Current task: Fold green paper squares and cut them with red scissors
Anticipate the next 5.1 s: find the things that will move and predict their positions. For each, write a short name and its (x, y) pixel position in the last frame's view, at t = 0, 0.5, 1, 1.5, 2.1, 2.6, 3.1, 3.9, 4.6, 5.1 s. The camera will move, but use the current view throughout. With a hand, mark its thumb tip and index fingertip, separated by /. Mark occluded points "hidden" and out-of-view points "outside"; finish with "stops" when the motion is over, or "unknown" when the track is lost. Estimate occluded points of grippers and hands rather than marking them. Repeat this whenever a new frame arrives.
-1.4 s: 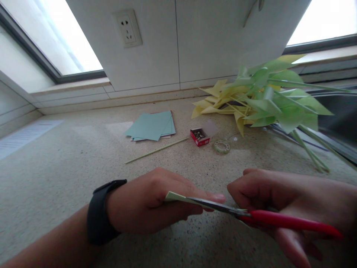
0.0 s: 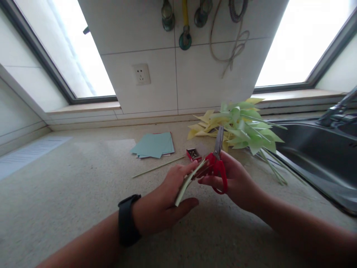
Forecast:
red-handled scissors: (216, 159) (209, 156) (209, 157) (218, 160) (214, 163) (213, 163) (217, 160) (220, 156) (214, 158) (216, 152)
folded light green paper square: (188, 182) (185, 178) (184, 177) (193, 178) (192, 182) (194, 184) (190, 187) (192, 187) (188, 179) (179, 164)
left hand: (198, 206)/(203, 162) (197, 202)/(192, 154) (203, 219)/(179, 146) (191, 204)/(189, 157) (196, 222)/(198, 167) (195, 225)/(196, 164) (191, 219)/(185, 177) (186, 186)/(173, 181) (184, 180)/(171, 175) (174, 163)/(165, 164)
right hand: (201, 180)/(207, 166) (193, 176)/(202, 165) (191, 176)/(200, 164) (201, 175)/(210, 165) (199, 182)/(206, 169) (199, 182)/(206, 169) (200, 177)/(211, 169) (205, 173)/(212, 165) (204, 175)/(207, 170) (203, 165)/(205, 160)

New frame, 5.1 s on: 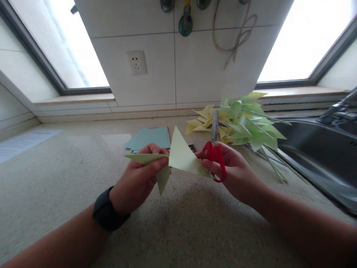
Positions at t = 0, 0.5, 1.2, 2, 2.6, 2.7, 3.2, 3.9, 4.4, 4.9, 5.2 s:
red-handled scissors: (215, 147) (215, 151) (206, 168) (247, 180) (236, 176) (234, 178) (232, 177) (235, 182) (236, 187) stops
folded light green paper square: (173, 160) (169, 155) (176, 186) (179, 171) (173, 162) (174, 162) (174, 165) (180, 171) (181, 174) (181, 177) (182, 179)
left hand: (168, 159)/(158, 160) (167, 155)/(158, 154) (172, 187)/(180, 182) (180, 176)/(190, 187) (173, 165)/(186, 175) (173, 166)/(186, 177) (174, 170)/(187, 179) (176, 169)/(183, 172) (180, 177)/(189, 175) (180, 181)/(191, 180) (180, 183)/(192, 182)
right hand: (200, 161)/(202, 156) (199, 166)/(206, 157) (196, 186)/(200, 173) (268, 191)/(243, 189) (247, 183)/(219, 186) (245, 185)/(216, 187) (239, 183)/(219, 191) (251, 194)/(226, 193) (250, 198)/(237, 201) (252, 200)/(236, 201) (251, 204)/(238, 202)

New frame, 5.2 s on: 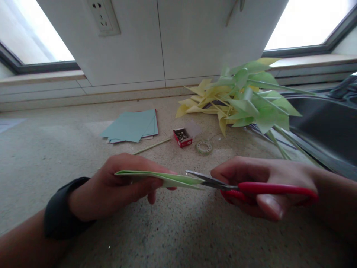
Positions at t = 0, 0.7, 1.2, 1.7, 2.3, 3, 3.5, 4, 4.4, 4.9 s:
red-handled scissors: (240, 188) (237, 188) (235, 189) (239, 196) (235, 193) (238, 197) (237, 197) (236, 196) (237, 203) (235, 198)
folded light green paper square: (163, 178) (161, 177) (160, 177) (166, 186) (168, 182) (171, 189) (175, 190) (175, 190) (178, 198) (177, 192)
left hand: (161, 184)/(178, 182) (159, 183)/(177, 178) (158, 182)/(176, 172) (164, 193)/(185, 186) (160, 186)/(180, 176) (167, 193)/(189, 187) (170, 194)/(194, 188) (169, 194)/(192, 185) (175, 203)/(200, 194) (173, 199)/(196, 175)
right hand: (273, 223)/(243, 204) (256, 223)/(241, 203) (236, 217)/(239, 202) (259, 246)/(243, 205) (244, 231)/(240, 201) (256, 249)/(242, 207) (253, 247)/(242, 205) (249, 242)/(241, 203) (259, 262)/(242, 208) (250, 250)/(242, 206)

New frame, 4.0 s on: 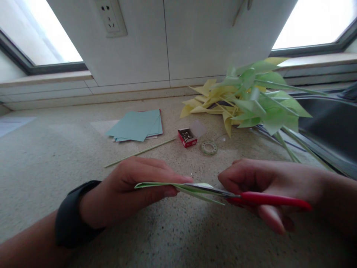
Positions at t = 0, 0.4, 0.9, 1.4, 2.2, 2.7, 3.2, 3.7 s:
red-handled scissors: (243, 197) (244, 205) (243, 199) (245, 206) (244, 196) (244, 198) (243, 199) (241, 198)
folded light green paper square: (181, 189) (185, 197) (184, 192) (190, 198) (196, 191) (198, 192) (199, 194) (192, 196)
left hand: (176, 193)/(199, 185) (182, 202)/(207, 194) (179, 198)/(204, 175) (183, 211)/(208, 194) (173, 183)/(182, 178) (176, 186)/(187, 177) (178, 188)/(189, 177) (184, 204)/(195, 174)
right hand: (258, 245)/(249, 205) (269, 266)/(249, 210) (259, 253)/(249, 208) outside/(249, 212) (259, 246)/(246, 208) (248, 238)/(247, 210) (253, 244)/(245, 209) (235, 227)/(243, 210)

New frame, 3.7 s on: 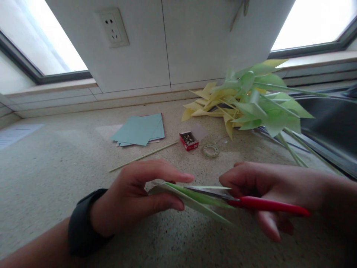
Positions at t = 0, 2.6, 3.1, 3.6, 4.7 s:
red-handled scissors: (243, 202) (249, 179) stops
folded light green paper square: (194, 200) (165, 155) stops
left hand: (187, 208)/(197, 179) (167, 148)/(177, 157) (169, 151)/(177, 159) stops
right hand: (238, 231)/(246, 214) (265, 192)/(221, 185) (262, 193)/(223, 186) (254, 191)/(217, 183) (256, 192)/(217, 183)

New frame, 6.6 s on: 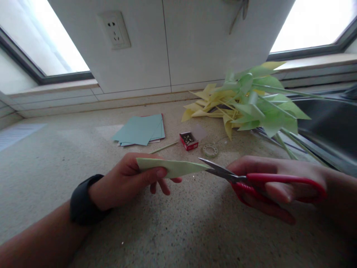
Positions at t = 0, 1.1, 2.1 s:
left hand: (166, 171)/(178, 177) (173, 174)/(186, 173) (173, 176)/(186, 174)
right hand: (273, 197)/(257, 207) (275, 209)/(253, 208) (279, 209)/(245, 212)

